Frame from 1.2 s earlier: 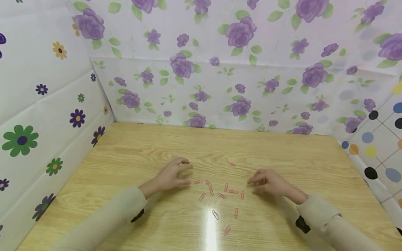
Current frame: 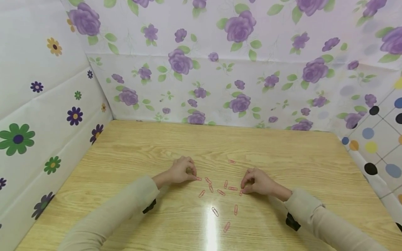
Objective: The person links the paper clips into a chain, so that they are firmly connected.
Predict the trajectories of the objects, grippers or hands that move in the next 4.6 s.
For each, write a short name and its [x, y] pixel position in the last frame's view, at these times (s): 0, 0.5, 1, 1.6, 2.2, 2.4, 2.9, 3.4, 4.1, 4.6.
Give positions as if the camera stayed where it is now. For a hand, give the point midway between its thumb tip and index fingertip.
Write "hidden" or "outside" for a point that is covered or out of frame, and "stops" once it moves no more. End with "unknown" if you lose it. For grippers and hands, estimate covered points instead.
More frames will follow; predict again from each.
pink paper clip: [198, 179] [198, 179] [201, 175] [208, 169] [214, 170] [218, 169] [226, 168] stops
pink paper clip: [241, 192] [241, 187] [246, 183] [244, 174] [242, 171] [240, 170] [236, 169] stops
left hand: [194, 177] [194, 178] [196, 174] [203, 170] [209, 169] [213, 168] [220, 166] [224, 166] [224, 166] [221, 167]
right hand: [238, 189] [240, 185] [244, 182] [243, 174] [242, 171] [241, 171] [236, 170] stops

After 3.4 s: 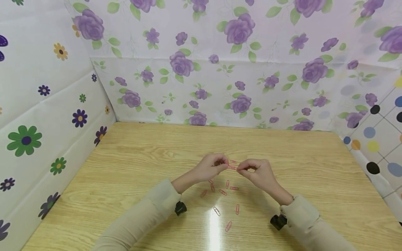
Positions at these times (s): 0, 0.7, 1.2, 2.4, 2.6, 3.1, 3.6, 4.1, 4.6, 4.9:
pink paper clip: [231, 167] [230, 168] [228, 168] [230, 173] [229, 173] [224, 171] [220, 170] stops
pink paper clip: [234, 168] [234, 169] [235, 169] [232, 171] [232, 171] [227, 169] [223, 168] stops
left hand: [225, 165] [225, 166] [222, 166] [226, 171] [225, 171] [221, 168] [216, 168] stops
right hand: [234, 169] [235, 170] [236, 169] [232, 170] [232, 170] [236, 166] [234, 159] [231, 158] stops

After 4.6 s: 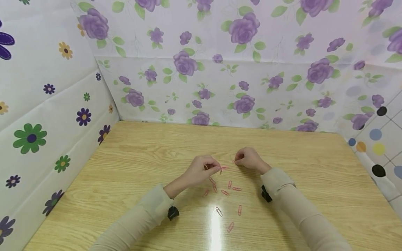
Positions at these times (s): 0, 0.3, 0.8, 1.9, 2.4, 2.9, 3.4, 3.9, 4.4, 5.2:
pink paper clip: [221, 171] [221, 171] [220, 170] [221, 171] [223, 172] [228, 173] [229, 173] [228, 171] [229, 172] hidden
pink paper clip: [224, 168] [224, 168] [224, 168] [225, 168] [226, 169] [231, 170] [232, 170] [232, 168] [233, 169] [232, 171]
pink paper clip: hidden hidden hidden hidden [248, 169] [243, 171] [236, 168] stops
left hand: [218, 168] [217, 168] [217, 168] [218, 168] [220, 169] [225, 170] [226, 169] [225, 168] [223, 168] [228, 172]
right hand: [232, 161] [233, 161] [235, 158] [247, 168] [247, 168] [242, 168] [237, 166] [236, 166] [239, 165] [240, 167]

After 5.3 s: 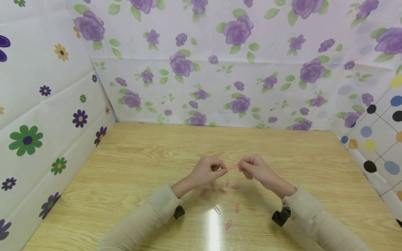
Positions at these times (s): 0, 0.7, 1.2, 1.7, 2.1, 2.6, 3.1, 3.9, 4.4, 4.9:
pink paper clip: [235, 167] [232, 169] [231, 170] [227, 171] [224, 171] [218, 169] [216, 168] [217, 168] stops
pink paper clip: [234, 188] [234, 188] [234, 188] [234, 188] [234, 188] [234, 188] [234, 189] [234, 185] [236, 178] [237, 173]
left hand: [224, 170] [226, 170] [224, 172] [220, 172] [217, 171] [212, 170] [211, 169] [212, 169] stops
right hand: [236, 166] [233, 168] [232, 170] [234, 174] [235, 184] [233, 186] [233, 187] [235, 184] [237, 178] [237, 174]

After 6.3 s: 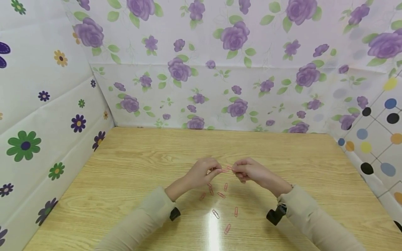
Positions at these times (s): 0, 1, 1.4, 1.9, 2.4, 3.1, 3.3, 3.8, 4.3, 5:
right hand: [231, 169] [230, 172] [228, 172] [230, 169] [230, 167] [227, 170] [227, 171] [226, 171] [229, 173] [234, 193]

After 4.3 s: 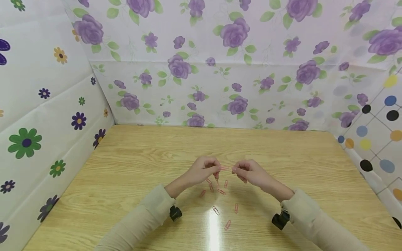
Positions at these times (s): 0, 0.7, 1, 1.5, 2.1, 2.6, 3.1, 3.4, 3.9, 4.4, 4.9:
pink paper clip: [236, 208] [236, 208] [236, 208] [236, 207] [234, 208] [233, 209] [233, 203] [233, 191] [232, 178] [231, 173] [230, 171]
right hand: [229, 170] [234, 190] [234, 195] [232, 202] [233, 204] [232, 205] [233, 200] [233, 189] [233, 178] [233, 173] [232, 169]

